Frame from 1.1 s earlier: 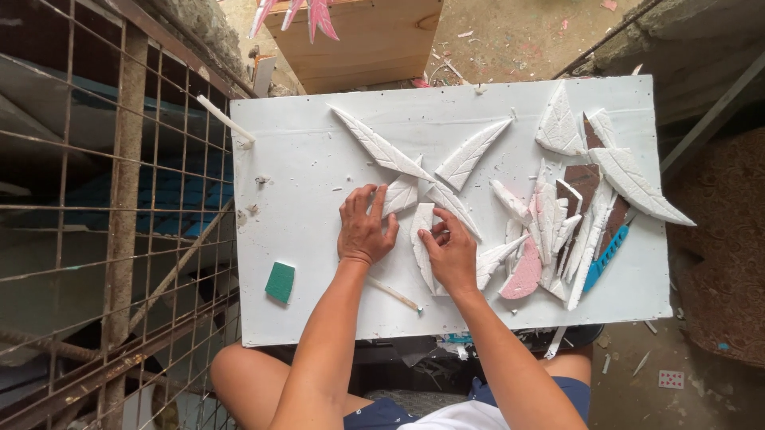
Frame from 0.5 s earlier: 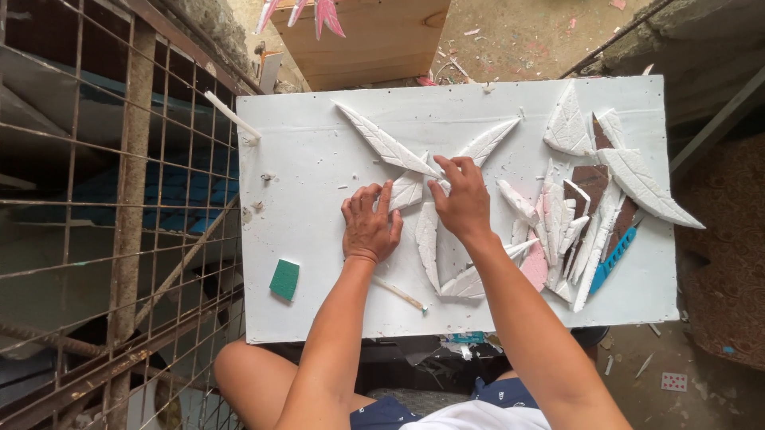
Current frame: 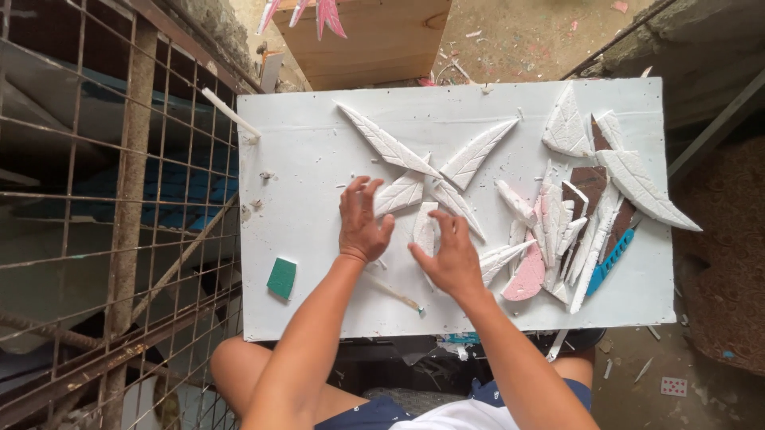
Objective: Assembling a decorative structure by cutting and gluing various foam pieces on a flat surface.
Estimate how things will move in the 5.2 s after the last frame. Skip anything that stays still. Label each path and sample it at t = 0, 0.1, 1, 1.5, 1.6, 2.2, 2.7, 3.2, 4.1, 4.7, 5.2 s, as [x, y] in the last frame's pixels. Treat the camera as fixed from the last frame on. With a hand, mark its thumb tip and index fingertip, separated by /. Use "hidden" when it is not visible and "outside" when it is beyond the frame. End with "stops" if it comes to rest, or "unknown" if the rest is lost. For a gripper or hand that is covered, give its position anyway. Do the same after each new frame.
short white foam feather: [398, 195] [398, 195] [410, 188] [408, 186] [407, 186] [407, 183] [407, 183] [397, 181] stops
curved white foam feather: [424, 235] [424, 235] [428, 230] [426, 209] [425, 209] [422, 209] [423, 209] [422, 212] [422, 208] stops
left hand: [389, 215]/[383, 177] [379, 204]/[374, 164] [407, 189]/[421, 152] [410, 197]/[422, 166] [409, 197]/[421, 167] [407, 196]/[420, 166] [407, 196]/[420, 166] [391, 196]/[395, 170] [427, 217]/[422, 197] [425, 212]/[421, 197] [425, 210]/[422, 195]
right hand: [412, 242]/[431, 211] [411, 249]/[429, 215] [419, 240]/[429, 214] [420, 227]/[425, 210] [420, 224]/[425, 207] [412, 229]/[422, 203] [413, 225]/[423, 201] [435, 220]/[439, 197] [430, 165]/[423, 148] [429, 154]/[421, 145] [430, 155]/[424, 147]

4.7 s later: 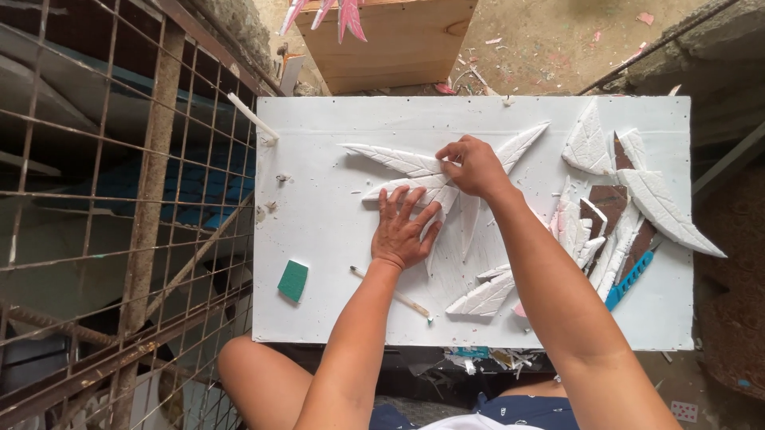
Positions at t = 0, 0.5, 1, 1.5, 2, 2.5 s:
broad white foam feather: [514, 150] [514, 150] [513, 158] [502, 158] [506, 154] [458, 155]
left hand: [438, 224]/[435, 208] [438, 221]/[436, 206] [438, 222]/[435, 207] [438, 223]/[436, 187] [439, 223]/[435, 185] [440, 224]/[430, 193]
right hand: [445, 165]/[437, 156] [446, 166]/[440, 158] [527, 182]/[508, 151] [506, 178]/[490, 152] [513, 172]/[492, 151] [465, 175]/[441, 163]

